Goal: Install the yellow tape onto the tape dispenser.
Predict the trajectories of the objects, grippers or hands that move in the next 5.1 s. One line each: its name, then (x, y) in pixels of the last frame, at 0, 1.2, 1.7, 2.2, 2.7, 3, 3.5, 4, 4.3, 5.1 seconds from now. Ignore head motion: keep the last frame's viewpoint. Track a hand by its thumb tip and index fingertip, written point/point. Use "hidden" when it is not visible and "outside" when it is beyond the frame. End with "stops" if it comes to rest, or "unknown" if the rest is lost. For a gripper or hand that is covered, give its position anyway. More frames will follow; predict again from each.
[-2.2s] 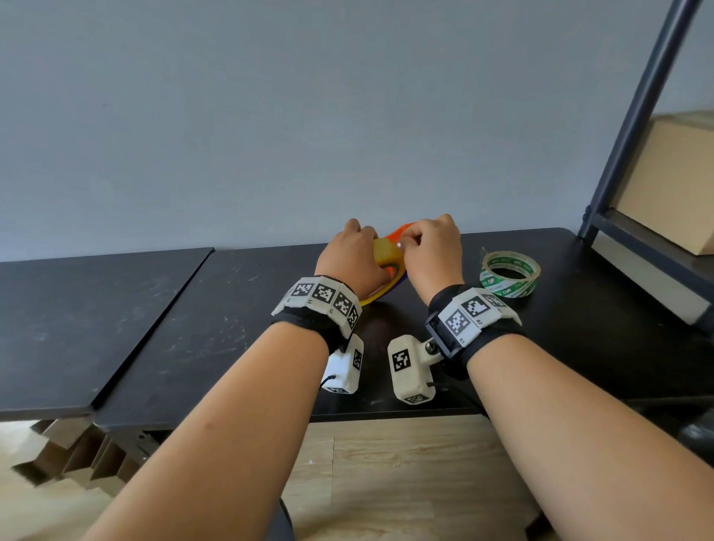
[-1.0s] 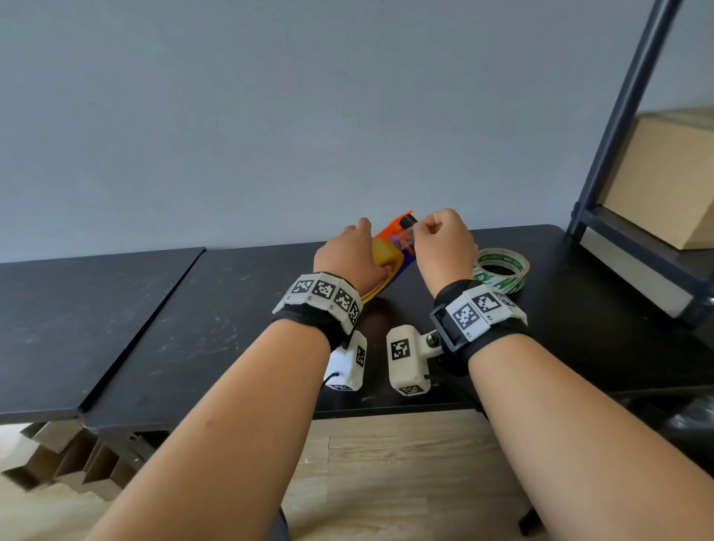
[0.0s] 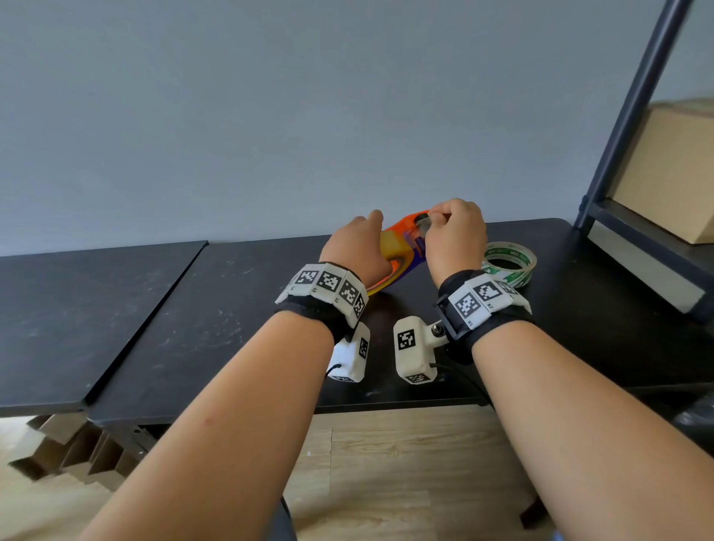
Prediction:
orange and blue tape dispenser with yellow tape roll: (397, 250) (390, 249) (378, 251) (386, 258) (385, 263) (394, 253) (389, 251) (381, 253) (377, 255) (382, 258)
left hand: (391, 259)/(378, 232) (382, 265)/(373, 234) (380, 263)/(363, 228) (385, 273)/(380, 234) (373, 268)/(383, 243) (365, 243)/(370, 201) (385, 196)/(383, 190) (356, 179)/(356, 192) (336, 180)/(339, 196) (352, 189)/(353, 197)
right hand: (447, 213)/(436, 212) (438, 228)/(439, 219) (437, 247)/(421, 234) (421, 264)/(396, 234) (416, 281)/(400, 270) (405, 272)/(401, 258) (403, 264)/(402, 259) (378, 239)/(378, 258) (377, 239)/(377, 255) (375, 231)/(385, 257)

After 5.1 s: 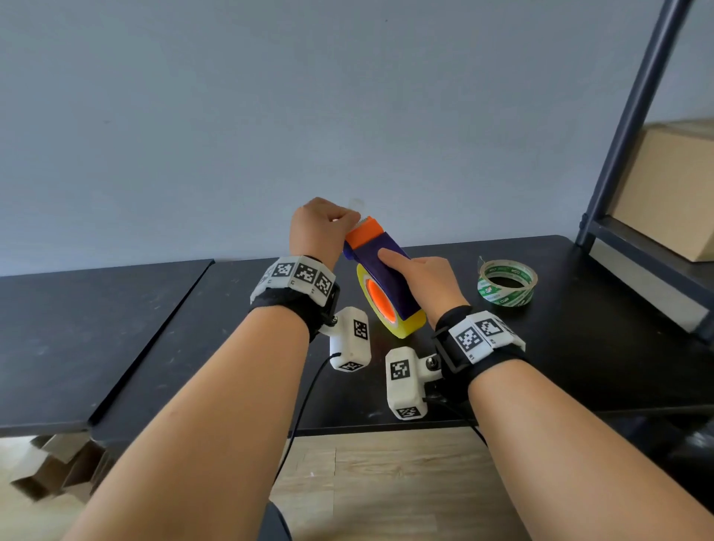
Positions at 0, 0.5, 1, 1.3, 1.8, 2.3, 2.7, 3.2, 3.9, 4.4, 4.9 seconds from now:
orange and blue tape dispenser with yellow tape roll: (384, 278) (381, 282) (382, 271) (379, 263) (379, 274) (392, 280) (392, 280) (392, 280) (392, 280) (392, 280) (402, 282)
small piece of clear tape: hidden hidden (349, 191) (328, 208) (313, 235) (333, 248) (392, 253) (481, 251) (497, 285) (498, 285) hidden
left hand: (353, 211)/(355, 218) (353, 217)/(354, 225) (350, 194)/(350, 202) (325, 212)/(334, 222) (306, 235)/(323, 249) (334, 264)/(342, 268) (388, 266)/(397, 268) (431, 270)/(442, 263) (471, 286)/(497, 283) (465, 283)/(489, 275) (390, 261)/(397, 258)
right hand: (376, 252)/(386, 277) (377, 251)/(383, 273) (380, 241)/(385, 268) (369, 262)/(376, 270) (371, 284)/(385, 279) (377, 253)/(383, 248) (399, 249)/(400, 252) (506, 245)/(507, 265) (509, 279)/(519, 280) (507, 282)/(526, 273) (472, 270)/(457, 256)

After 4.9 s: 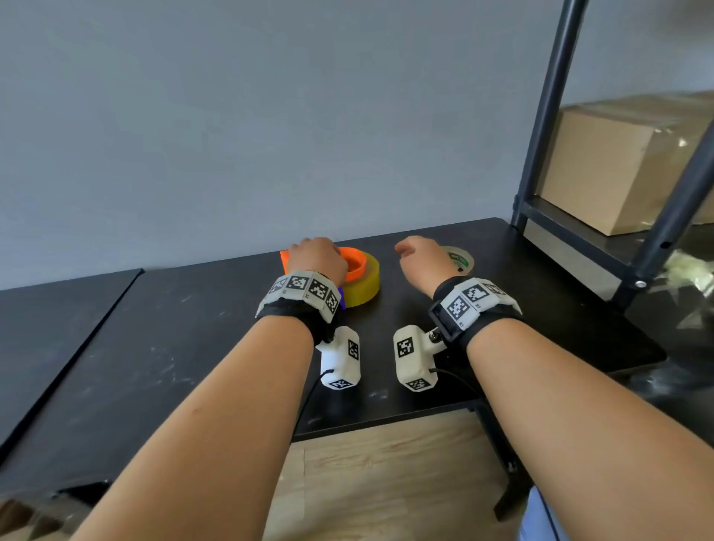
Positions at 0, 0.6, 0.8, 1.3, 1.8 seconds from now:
orange and blue tape dispenser with yellow tape roll: (344, 277) (321, 283) (311, 286) stops
green and white tape roll: (454, 263) (454, 263) (454, 263) (452, 265) (395, 269)
left hand: (327, 257)/(335, 253) (303, 276)/(300, 274) (281, 280)/(290, 271) (316, 267)/(314, 263) (313, 274)/(309, 270)
right hand: (410, 260)/(396, 247) (358, 289)/(355, 279) (349, 289)/(341, 294) (406, 274)/(410, 263) (380, 287)/(368, 283)

